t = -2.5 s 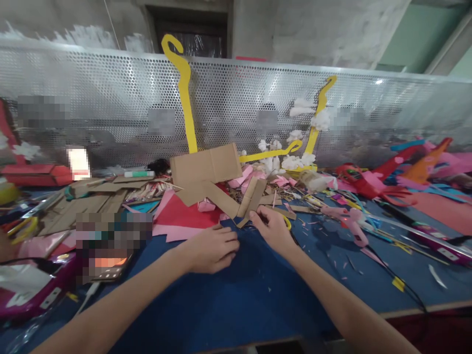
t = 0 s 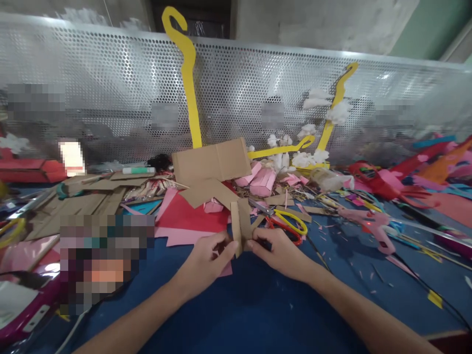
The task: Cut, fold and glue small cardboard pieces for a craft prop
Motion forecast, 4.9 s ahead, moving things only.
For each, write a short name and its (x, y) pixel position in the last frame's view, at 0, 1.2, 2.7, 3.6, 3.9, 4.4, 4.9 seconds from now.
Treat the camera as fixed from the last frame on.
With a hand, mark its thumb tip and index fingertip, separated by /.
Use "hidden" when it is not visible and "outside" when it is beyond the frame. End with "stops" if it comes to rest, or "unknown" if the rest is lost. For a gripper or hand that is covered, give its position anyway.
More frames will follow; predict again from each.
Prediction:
folded cardboard piece: (240, 225) (242, 240) (243, 246) (242, 241) (243, 235) (239, 228) (238, 228)

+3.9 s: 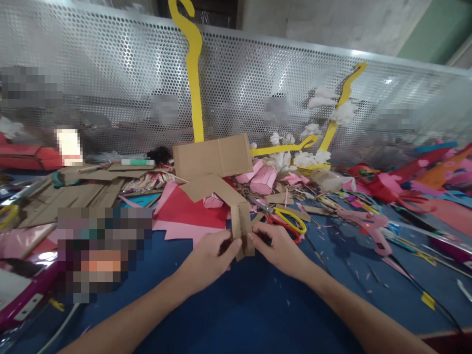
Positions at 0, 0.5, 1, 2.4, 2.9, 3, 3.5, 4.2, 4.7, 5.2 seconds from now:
folded cardboard piece: (243, 231) (239, 224) (238, 224) (233, 222) (224, 232) (223, 234) (225, 230) (245, 250) stops
left hand: (241, 239)/(238, 251) (238, 233)/(231, 250) (236, 233)/(232, 250) (240, 233)/(239, 231) (238, 236)/(234, 231) (239, 238)/(234, 232) (236, 234)/(234, 226) (235, 245)/(229, 257) (234, 249)/(225, 261) (237, 251)/(229, 261)
right hand: (250, 235)/(261, 246) (248, 240)/(259, 251) (246, 239)/(257, 250) (246, 244)/(242, 237) (244, 255)/(241, 230) (244, 255)/(241, 230) (248, 245)/(245, 232) (254, 241)/(244, 232) (252, 236)/(258, 246) (251, 233)/(259, 244)

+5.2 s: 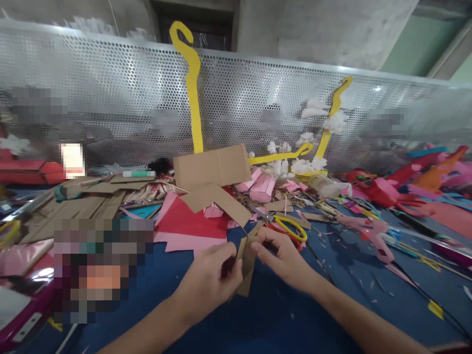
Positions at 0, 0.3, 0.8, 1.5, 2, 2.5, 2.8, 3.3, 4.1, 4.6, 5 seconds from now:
folded cardboard piece: (246, 264) (245, 260) (242, 258) (240, 256) (240, 257) (239, 256) (223, 244) (222, 252) (213, 243) (223, 249) (238, 250)
left hand: (238, 261)/(230, 273) (238, 251)/(231, 265) (238, 247)/(235, 260) (237, 245)/(234, 257) (237, 245)/(234, 257) (238, 244)/(235, 256) (228, 230)/(228, 236) (229, 231)/(231, 234) (217, 223)/(228, 229) (236, 239)/(230, 241) (249, 261)/(239, 251)
right hand: (252, 243)/(261, 254) (254, 245)/(249, 242) (251, 248)/(247, 246) (250, 247)/(244, 245) (249, 250)/(249, 254) (249, 249)/(246, 251) (253, 236)/(244, 239) (249, 241)/(242, 247) (247, 244)/(240, 248) (248, 246)/(242, 250) (249, 258)/(243, 247)

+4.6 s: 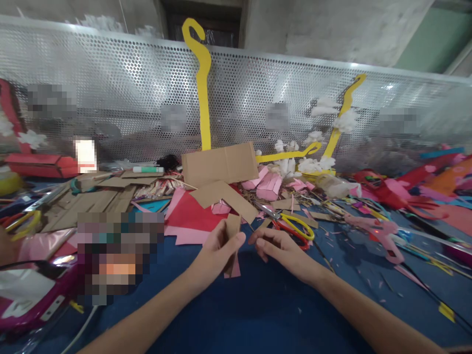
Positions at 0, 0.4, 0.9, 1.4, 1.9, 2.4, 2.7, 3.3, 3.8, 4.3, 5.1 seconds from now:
folded cardboard piece: (232, 244) (248, 245) (249, 248) (245, 244) (245, 245) (245, 245) (244, 244) (245, 248) (249, 244) (250, 242) (240, 227)
left hand: (245, 234)/(239, 236) (258, 255)/(248, 246) (260, 260)/(248, 254) (252, 253)/(244, 247) (251, 255)/(240, 250) (250, 255)/(240, 249) (251, 254)/(240, 249) (249, 258)/(241, 251) (243, 239)/(242, 252) (243, 233)/(245, 252) (234, 222)/(239, 225)
right hand: (257, 241)/(250, 246) (259, 252)/(252, 242) (258, 254)/(254, 247) (258, 242)/(256, 244) (260, 235)/(263, 248) (260, 236)/(262, 247) (260, 235)/(261, 245) (258, 239)/(256, 248) (255, 240)/(261, 251) (261, 231)/(266, 244) (259, 232)/(256, 234)

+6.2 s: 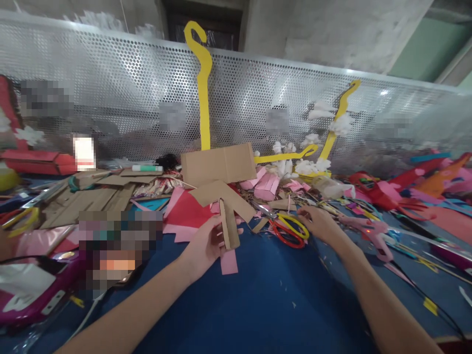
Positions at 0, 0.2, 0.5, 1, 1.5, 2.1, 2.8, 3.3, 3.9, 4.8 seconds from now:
folded cardboard piece: (229, 224) (226, 222) (223, 218) (228, 220) (236, 226) (237, 226) (237, 227) (237, 226) (232, 221) (247, 232)
small flat cardboard strip: (303, 217) (302, 216) (308, 200) (244, 215) (245, 223) (241, 224) (242, 225) (241, 224) (239, 217) (256, 214)
left hand: (224, 216)/(232, 216) (223, 214)/(230, 213) (220, 211)/(228, 209) (228, 215)/(231, 214) (237, 222)/(234, 216) (238, 225)/(237, 216) (239, 225)/(237, 216) (237, 226)/(233, 210) (238, 230)/(230, 209) (234, 243)/(234, 227)
right hand: (301, 215)/(298, 215) (298, 217)/(295, 216) (309, 208)/(308, 209) (243, 217)/(245, 217) (243, 224)/(247, 229) (242, 225)/(247, 231) (242, 226)/(246, 231) (242, 227)/(246, 232) (255, 215)/(250, 217) (259, 211)/(262, 200)

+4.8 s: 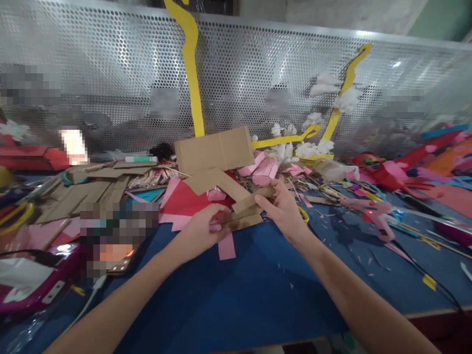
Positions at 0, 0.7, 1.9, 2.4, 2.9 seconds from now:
folded cardboard piece: (244, 218) (247, 228) stops
small flat cardboard strip: (251, 200) (259, 190) (247, 222) stops
left hand: (231, 229)/(230, 214) (233, 237)/(241, 224) (229, 230)/(231, 237) (233, 233)/(238, 236) (232, 232)/(235, 236)
right hand: (255, 197)/(259, 185) (270, 195)/(270, 189) (271, 225)/(260, 226) stops

